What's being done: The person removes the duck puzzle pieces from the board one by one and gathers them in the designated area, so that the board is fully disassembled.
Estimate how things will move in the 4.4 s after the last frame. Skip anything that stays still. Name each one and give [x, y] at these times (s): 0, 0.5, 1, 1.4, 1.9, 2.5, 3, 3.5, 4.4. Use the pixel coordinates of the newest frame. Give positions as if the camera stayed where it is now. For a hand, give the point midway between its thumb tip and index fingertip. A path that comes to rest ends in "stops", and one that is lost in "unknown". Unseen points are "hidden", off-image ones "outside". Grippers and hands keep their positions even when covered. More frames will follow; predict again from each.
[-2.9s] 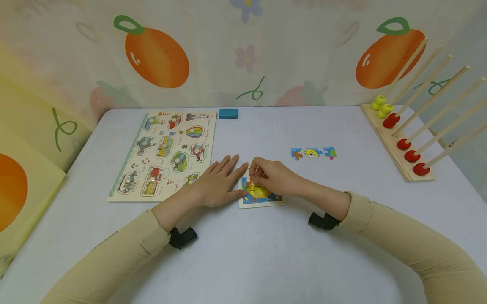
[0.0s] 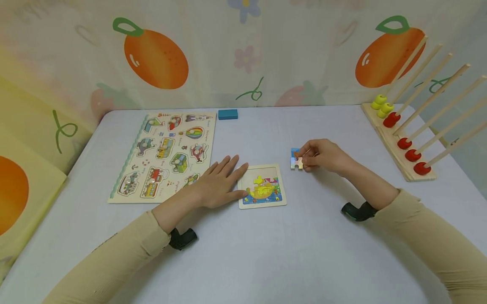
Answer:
right hand: [295, 159] [297, 163] [297, 163] [298, 162] [294, 154] [271, 166] [260, 180] [256, 185] [254, 187]

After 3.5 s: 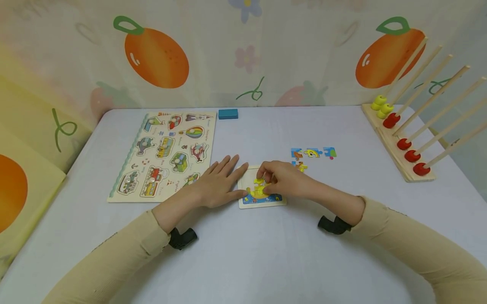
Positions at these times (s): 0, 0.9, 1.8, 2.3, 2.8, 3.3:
yellow duck-body puzzle piece: [259, 183] [260, 183] [260, 182] [260, 181] [261, 179] [266, 173]
right hand: [256, 185] [254, 186] [253, 185] [254, 178] [255, 174] [260, 168]

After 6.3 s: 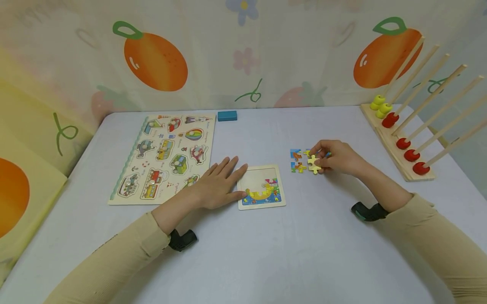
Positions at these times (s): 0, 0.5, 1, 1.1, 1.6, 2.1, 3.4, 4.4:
right hand: [307, 160] [309, 162] [310, 162] [310, 162] [311, 161] [304, 155] [267, 176] [265, 186]

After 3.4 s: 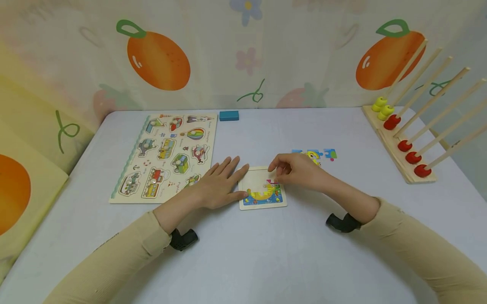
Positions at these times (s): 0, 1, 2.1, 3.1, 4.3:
pink and blue puzzle piece: [272, 183] [273, 182] [273, 181] [271, 178] [316, 157]
right hand: [268, 177] [267, 187] [267, 186] [266, 176] [307, 156]

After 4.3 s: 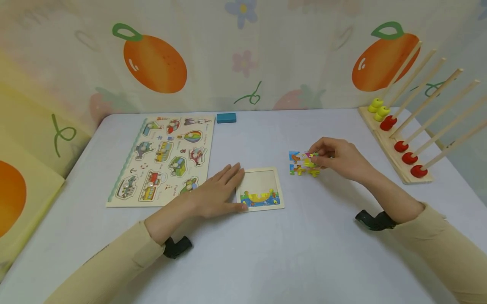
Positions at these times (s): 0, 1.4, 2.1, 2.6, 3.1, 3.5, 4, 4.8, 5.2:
pink and blue puzzle piece: [313, 158] [329, 167] stops
right hand: [304, 157] [325, 163] [327, 165] [327, 165] [327, 166] [327, 164] [321, 161] [287, 172] [267, 179]

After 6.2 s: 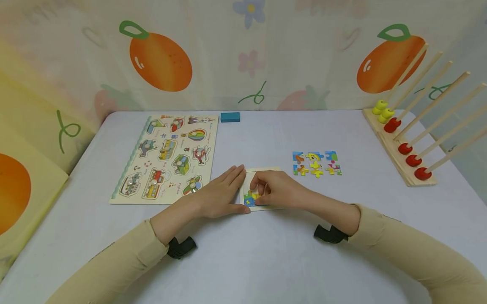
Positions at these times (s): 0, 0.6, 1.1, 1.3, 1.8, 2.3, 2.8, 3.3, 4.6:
blue and green corner puzzle piece: [250, 199] [250, 200] [250, 199] [250, 199] [250, 199] [250, 198] [251, 194] [264, 186] [300, 178]
right hand: [250, 197] [249, 197] [249, 198] [249, 198] [249, 197] [248, 193] [247, 187] [261, 179] [297, 172]

